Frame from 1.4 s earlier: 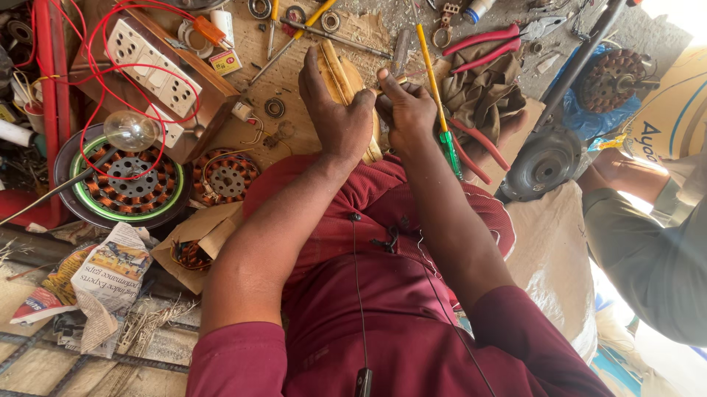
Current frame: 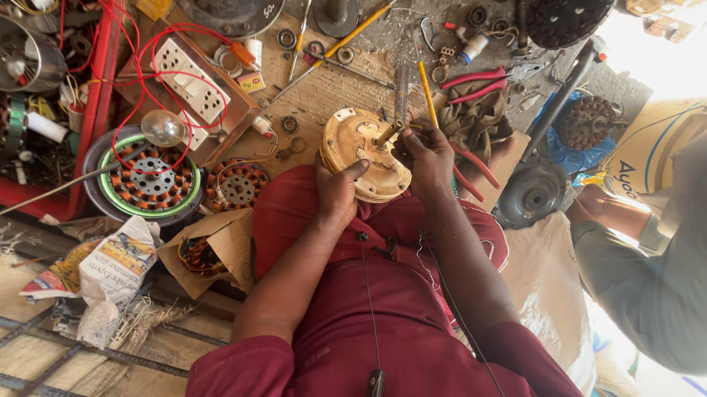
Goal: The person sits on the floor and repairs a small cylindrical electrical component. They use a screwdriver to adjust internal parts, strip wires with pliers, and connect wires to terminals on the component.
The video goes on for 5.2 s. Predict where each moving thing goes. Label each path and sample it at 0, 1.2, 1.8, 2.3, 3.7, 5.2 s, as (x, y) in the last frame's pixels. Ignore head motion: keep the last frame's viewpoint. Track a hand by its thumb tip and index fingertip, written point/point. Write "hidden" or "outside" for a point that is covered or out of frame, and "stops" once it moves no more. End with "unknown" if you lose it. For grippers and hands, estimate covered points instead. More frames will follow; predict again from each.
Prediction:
white and blue capacitor with wires: (473, 49) (473, 49) (473, 49) (473, 49) (473, 49) (496, 49)
left hand: (365, 163)/(341, 137) (396, 154)/(387, 153) (383, 155)/(384, 161) (365, 153)/(368, 157) (383, 171)/(383, 180) (314, 161)/(317, 160)
right hand: (410, 132)/(411, 127) (394, 175)/(390, 177) (390, 204)/(400, 198) (408, 141)/(402, 153) (482, 157)/(481, 155) (490, 49)/(492, 47)

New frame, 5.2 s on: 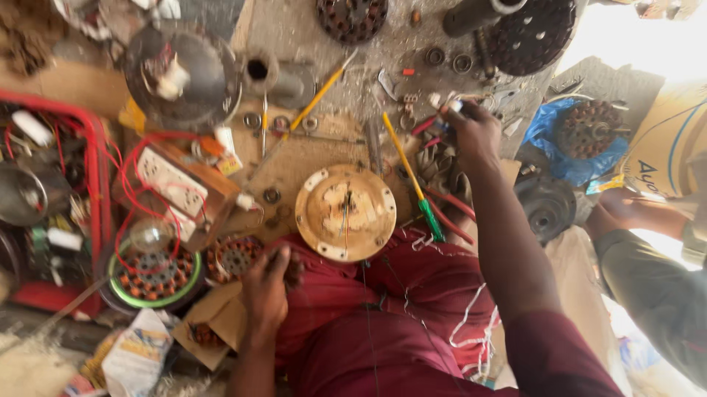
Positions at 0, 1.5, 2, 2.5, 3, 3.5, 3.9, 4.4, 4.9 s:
white and blue capacitor with wires: (452, 107) (351, 210) (350, 211) (349, 208) (359, 197) (358, 199) (347, 200) (353, 201) (357, 205)
left hand: (285, 251)/(289, 246) (339, 208)/(332, 185) (337, 211)/(337, 191) (340, 210)/(337, 196) (345, 208)/(340, 206) (347, 206)/(338, 205) (346, 209)/(335, 207) (345, 209)/(336, 208) (347, 212)/(342, 206)
right hand: (445, 109)/(448, 103) (351, 213)/(363, 196) (346, 223)/(361, 202) (351, 227)/(366, 197) (417, 220)/(431, 193) (417, 221)/(431, 202) (375, 222)/(381, 218) (390, 220)/(391, 219) (367, 216)/(362, 218)

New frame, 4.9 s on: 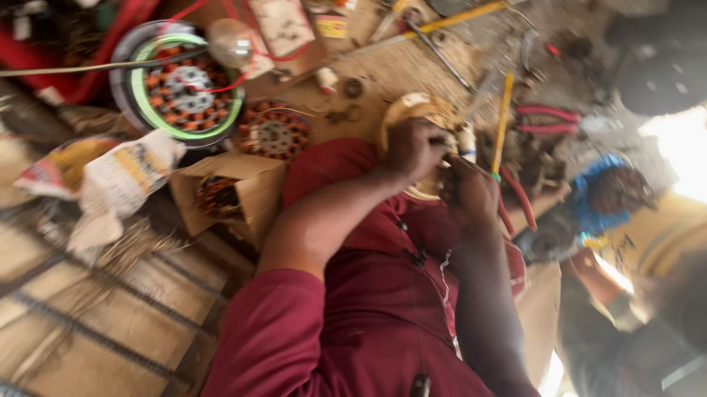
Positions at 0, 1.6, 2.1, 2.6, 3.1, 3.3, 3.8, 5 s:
white and blue capacitor with wires: (466, 143) (506, 147) (530, 182) (517, 188) (524, 199) (517, 193) (528, 205) (397, 97)
steel cup of screws: hidden hidden (496, 38) (535, 61) stops
long green-handled yellow screwdriver: (502, 130) (502, 130) (502, 130) (502, 130) (502, 130) (502, 130) (502, 130) (525, 153)
right hand: (457, 161)/(448, 160) (501, 163)/(495, 155) (527, 198)/(516, 185) (509, 204)/(505, 191) (507, 214)/(501, 202) (506, 212)/(497, 208) (515, 217)/(510, 210) (508, 187)/(522, 189)

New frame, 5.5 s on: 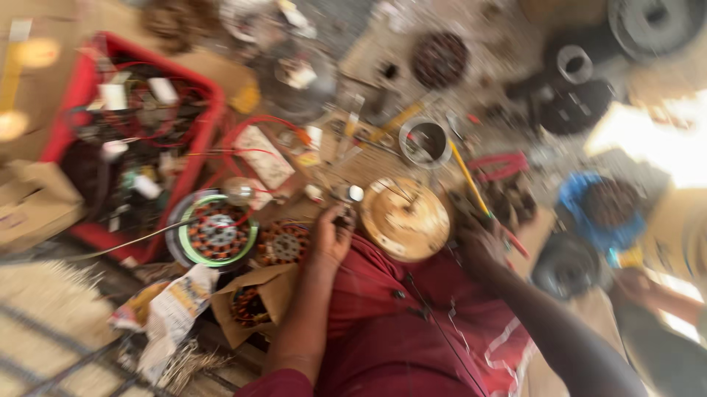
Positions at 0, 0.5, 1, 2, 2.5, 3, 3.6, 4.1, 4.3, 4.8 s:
white and blue capacitor with wires: (348, 193) (338, 188) (328, 190) (418, 188) (422, 184) (414, 188) (418, 199) (425, 206) (425, 206) (426, 214)
small yellow screwdriver: hidden hidden (467, 229) (442, 226) (470, 229) (461, 235) (450, 234) (448, 244) (452, 243) (447, 250)
left hand: (336, 203)/(339, 200) (331, 206)/(334, 200) (369, 186)/(369, 177) (404, 199)/(404, 200) (406, 198)/(408, 196) (402, 198)/(403, 198) (405, 209)/(406, 208) (413, 214)/(413, 216) (414, 215)/(414, 216) (414, 224)/(412, 223)
right hand: (455, 246)/(452, 232) (446, 247)/(439, 241) (476, 217)/(482, 187) (455, 241)/(451, 229) (469, 237)/(466, 228) (473, 234)/(464, 236) (462, 243)/(456, 237) (460, 249)/(452, 247) (464, 245)/(455, 253) (456, 264)/(452, 255)

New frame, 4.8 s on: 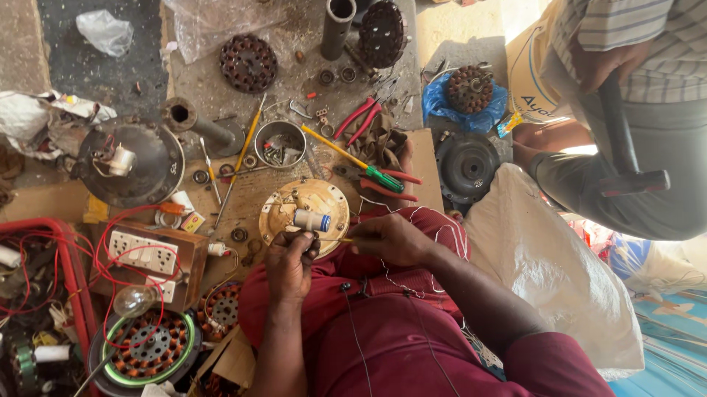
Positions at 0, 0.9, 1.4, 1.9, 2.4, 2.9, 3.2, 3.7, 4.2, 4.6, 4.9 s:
white and blue capacitor with wires: (312, 221) (338, 215) (343, 212) (338, 224) (311, 224) (232, 260) (234, 272) (228, 273) (230, 277) stops
small yellow screwdriver: (345, 240) (372, 237) (366, 248) (366, 241) (340, 244) (323, 165) (286, 145) (285, 140) (337, 179) (332, 203) (331, 205)
left hand: (307, 236)/(304, 236) (349, 238)/(344, 226) (341, 231)/(341, 225) (341, 247)/(338, 239) (315, 247)/(312, 239) (239, 278)/(241, 273) (237, 292)/(236, 287) (229, 292)/(232, 286) (236, 296)/(236, 290) (240, 295)/(238, 291) (241, 297)/(240, 294)
right hand: (358, 248)/(353, 241) (353, 224)/(350, 223) (349, 230)/(350, 233) (348, 237)/(343, 225) (322, 236)/(318, 225) (307, 165)/(306, 163) (273, 152)/(271, 147) (270, 154)/(270, 152) (313, 184)/(312, 178) (308, 211)/(309, 205) (308, 215)/(310, 209)

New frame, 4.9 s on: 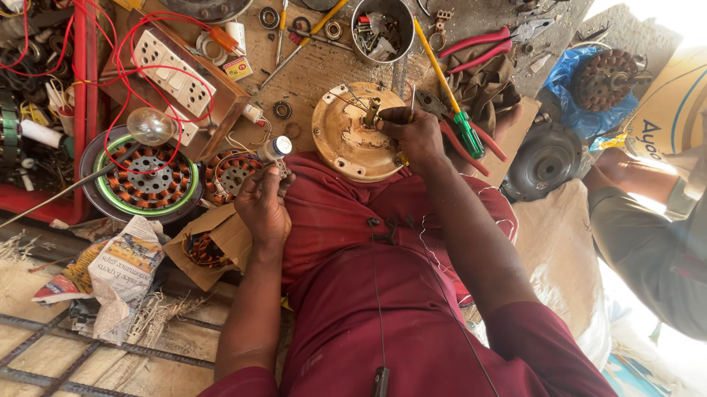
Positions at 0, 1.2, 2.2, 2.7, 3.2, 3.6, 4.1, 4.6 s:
white and blue capacitor with wires: (275, 148) (277, 148) (272, 131) (273, 122) stops
small yellow screwdriver: (409, 129) (401, 130) (412, 10) (397, 8) (404, 4) (405, 19) (409, 13) (406, 9)
left hand: (273, 171)/(273, 167) (275, 169)/(275, 165) (272, 151)/(269, 146) (272, 139)/(270, 134) stops
right hand: (380, 125)/(383, 119) (378, 116)/(376, 124) (398, 39)/(401, 37) (401, 23)/(399, 7) (405, 5)/outside (409, 18)/(409, 14) (413, 8)/(408, 5) (420, 3)/(419, 6)

